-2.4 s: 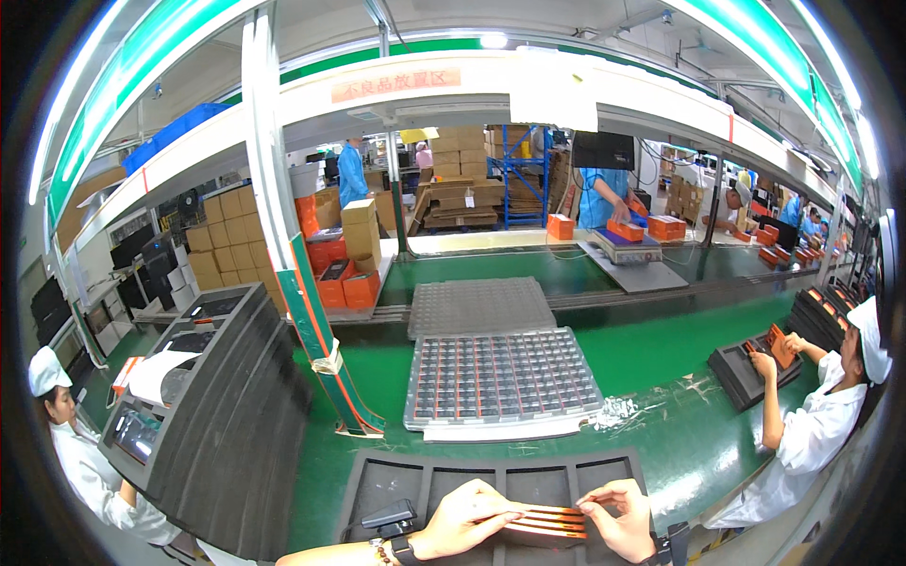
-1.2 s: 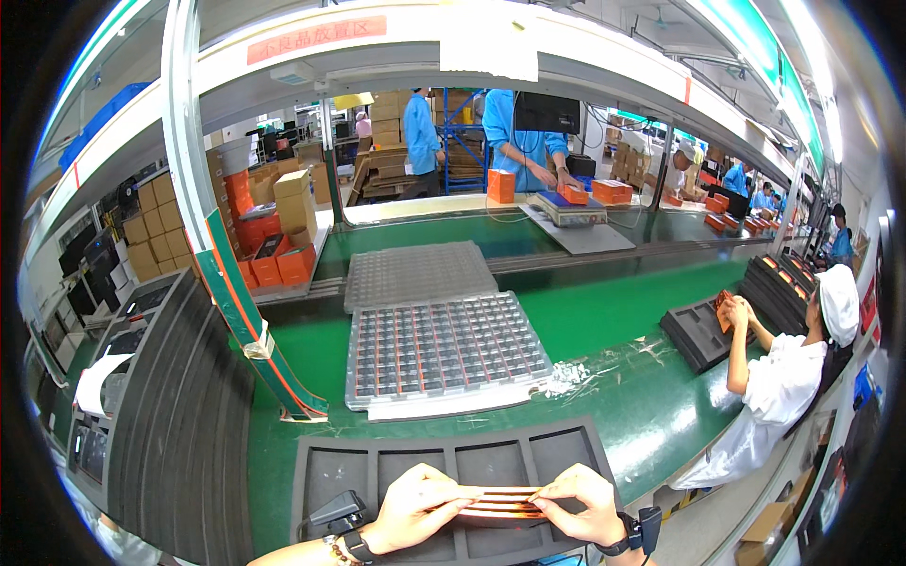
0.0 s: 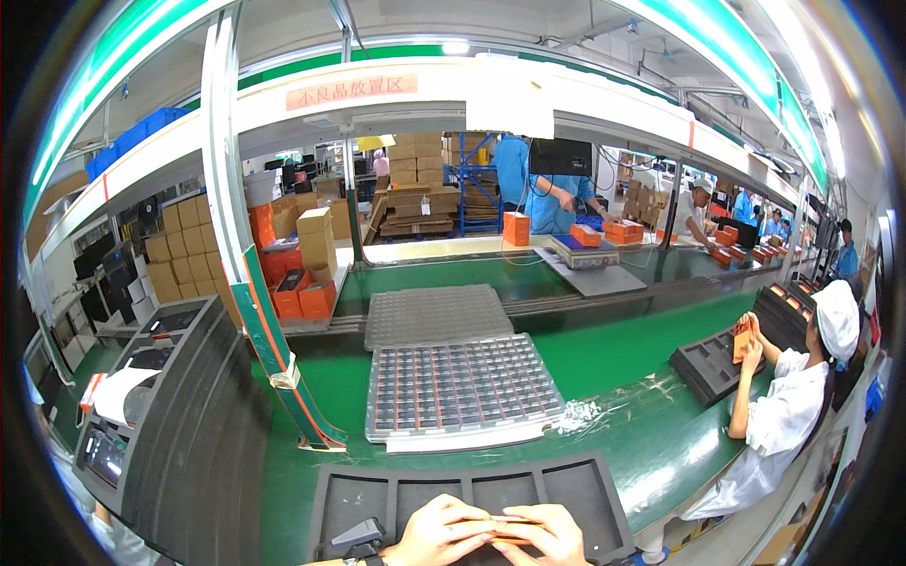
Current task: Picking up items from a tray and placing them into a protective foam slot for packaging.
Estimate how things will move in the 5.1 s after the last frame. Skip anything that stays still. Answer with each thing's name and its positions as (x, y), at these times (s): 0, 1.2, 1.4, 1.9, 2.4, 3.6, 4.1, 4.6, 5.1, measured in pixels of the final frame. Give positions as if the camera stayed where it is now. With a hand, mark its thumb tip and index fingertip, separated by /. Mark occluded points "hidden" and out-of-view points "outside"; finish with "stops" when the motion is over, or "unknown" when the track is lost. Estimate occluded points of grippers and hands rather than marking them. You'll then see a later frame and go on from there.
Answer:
right hand: (502, 542)/(508, 528) (561, 534)/(573, 531) (561, 535)/(575, 533) (547, 542)/(562, 542) (545, 543)/(560, 542) (544, 544)/(557, 540) (553, 548)/(569, 546) (548, 547)/(560, 542) (536, 559)/(555, 548)

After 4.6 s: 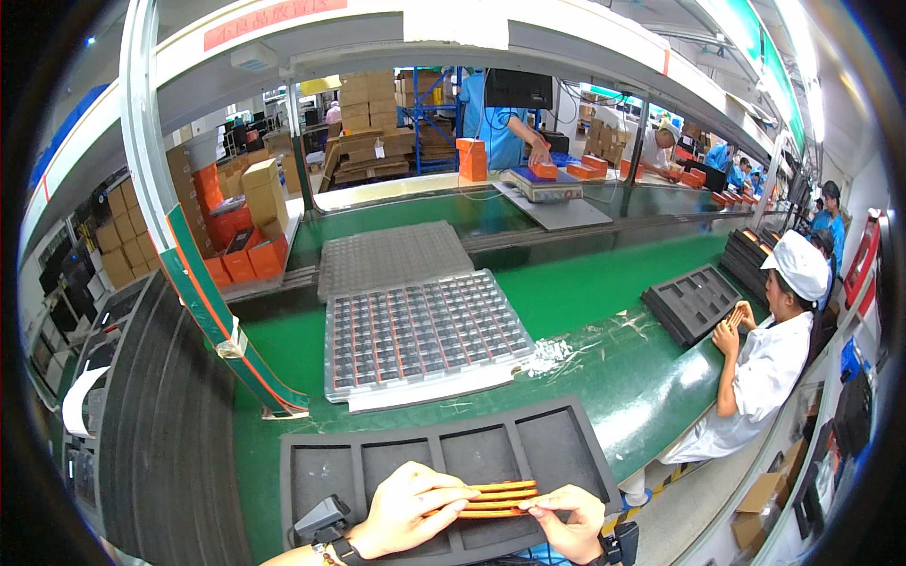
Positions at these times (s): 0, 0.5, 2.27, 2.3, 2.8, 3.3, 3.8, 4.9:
orange-edged smartphone: (491, 514) (490, 511) (487, 509) (487, 507) (491, 491) (487, 489) (479, 495) (457, 488)
orange-edged smartphone: (493, 505) (491, 503) (489, 497) (490, 494) (493, 478) (491, 470) (481, 470) (458, 455)
orange-edged smartphone: (494, 495) (491, 494) (490, 489) (491, 486) (493, 470) (491, 462) (482, 461) (456, 445)
orange-edged smartphone: (495, 487) (492, 487) (491, 481) (492, 478) (494, 463) (491, 455) (482, 452) (454, 435)
left hand: (464, 506)/(472, 493) (458, 501)/(467, 491) (470, 521)/(461, 476) (470, 520)/(462, 475) (470, 505)/(465, 462) (464, 505)/(461, 452) (469, 513)/(451, 459) (458, 507)/(442, 449)
right hand: (528, 509)/(540, 504) (517, 523)/(536, 511) (512, 531)/(532, 508) (510, 531)/(530, 507) (505, 514)/(523, 493) (514, 516)/(538, 475) (516, 524)/(542, 475) (509, 531)/(524, 494)

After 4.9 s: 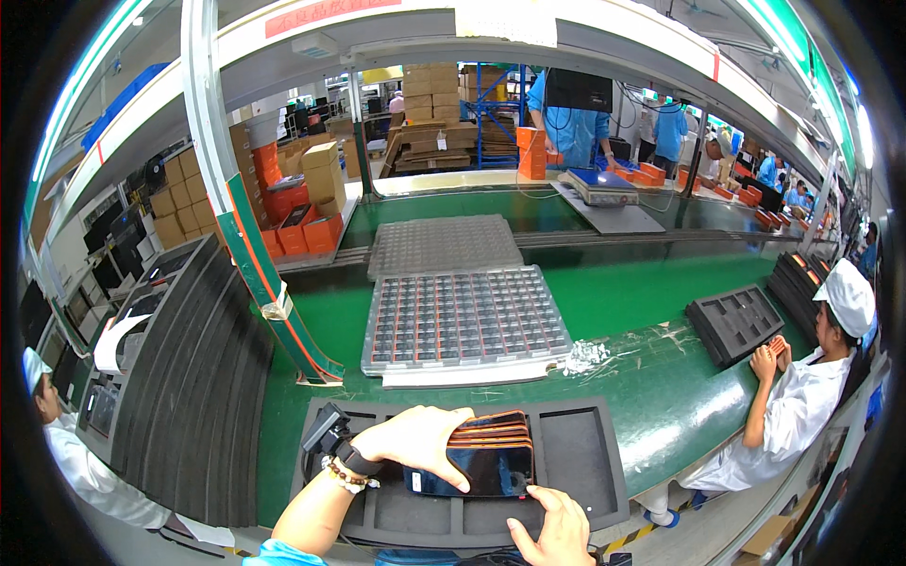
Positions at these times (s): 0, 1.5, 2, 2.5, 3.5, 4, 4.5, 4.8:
orange-edged smartphone: (471, 471) (506, 511) (505, 509) (505, 507) (472, 454) (534, 463) (548, 470) (597, 465)
orange-edged smartphone: (478, 439) (508, 497) (508, 497) (507, 495) (466, 459) (515, 479) (505, 475) (505, 475)
orange-edged smartphone: (478, 429) (512, 499) (510, 497) (509, 495) (452, 453) (398, 461) (350, 460) (325, 463)
orange-edged smartphone: (478, 419) (508, 452) (513, 449) (512, 449) (466, 532) (355, 533) (417, 526) (417, 526)
left hand: (468, 490)/(465, 432) (465, 507)/(487, 469) (468, 504)/(490, 466) (469, 507)/(486, 469) (433, 438)/(461, 442) (381, 468)/(374, 463) (338, 466)/(339, 454) (314, 461)/(313, 442)
right hand: (513, 523)/(535, 487) (526, 511)/(527, 467) (525, 512)/(527, 467) (522, 516)/(527, 467) (479, 479)/(472, 459) (545, 485)/(552, 451) (569, 493)/(575, 460) (616, 474)/(627, 442)

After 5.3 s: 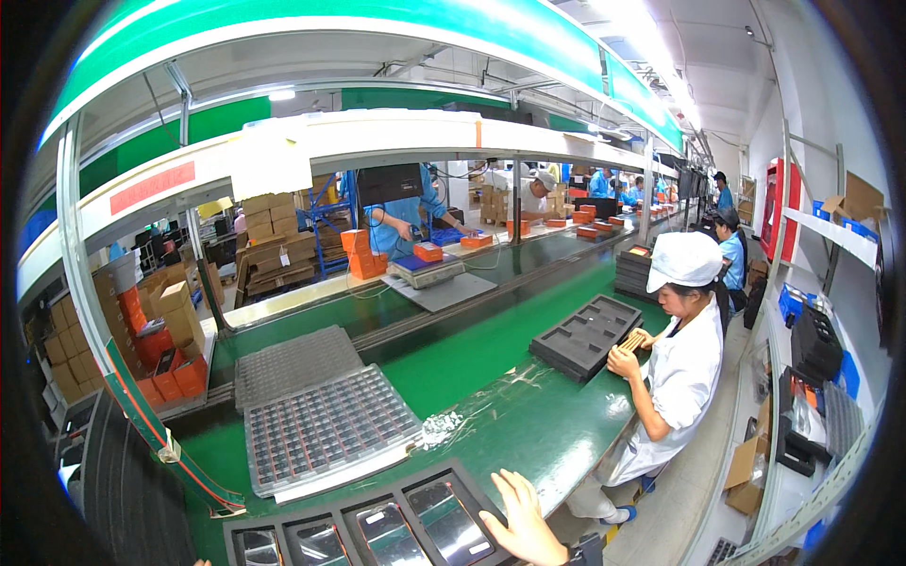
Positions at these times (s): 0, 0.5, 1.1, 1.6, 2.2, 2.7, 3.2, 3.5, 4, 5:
orange-edged smartphone: (447, 521) (472, 517) (643, 487) hidden hidden hidden hidden hidden hidden hidden
orange-edged smartphone: (389, 538) (412, 535) (592, 489) (522, 450) stops
orange-edged smartphone: (320, 548) (339, 549) (540, 469) (486, 423) stops
orange-edged smartphone: (259, 552) (268, 553) (486, 437) (464, 393) stops
black four-slot foam tray: (357, 538) (373, 538) (543, 485) (355, 542) stops
left hand: outside outside (431, 521)/(413, 487) outside (294, 561)/(265, 559) (286, 565)/outside (299, 558)/(279, 558) outside/(259, 553) (310, 563)/(280, 544) (350, 561)/(345, 557)
right hand: (486, 515)/(500, 478) (509, 529)/(506, 496) (647, 537)/(640, 532) (579, 496)/(570, 493) (498, 510)/(493, 497) (422, 565)/(409, 555) (426, 564)/(410, 560) unknown

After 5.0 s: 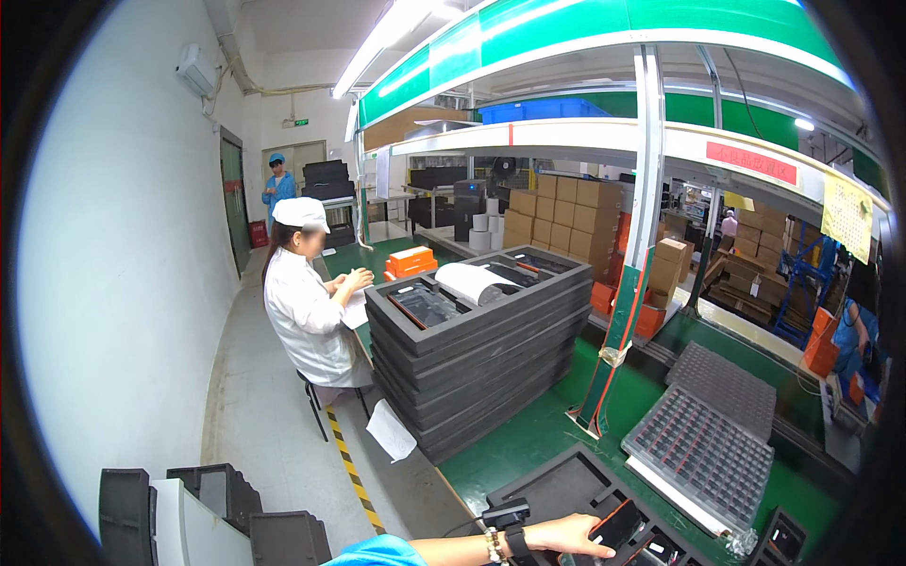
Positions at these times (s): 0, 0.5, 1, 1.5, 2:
orange-edged smartphone: (606, 535) (624, 535) (655, 557) outside outside
orange-edged smartphone: (595, 548) (620, 542) (645, 564) outside outside
left hand: (614, 548)/(607, 540) (624, 539)/(625, 554) (644, 556)/outside outside outside

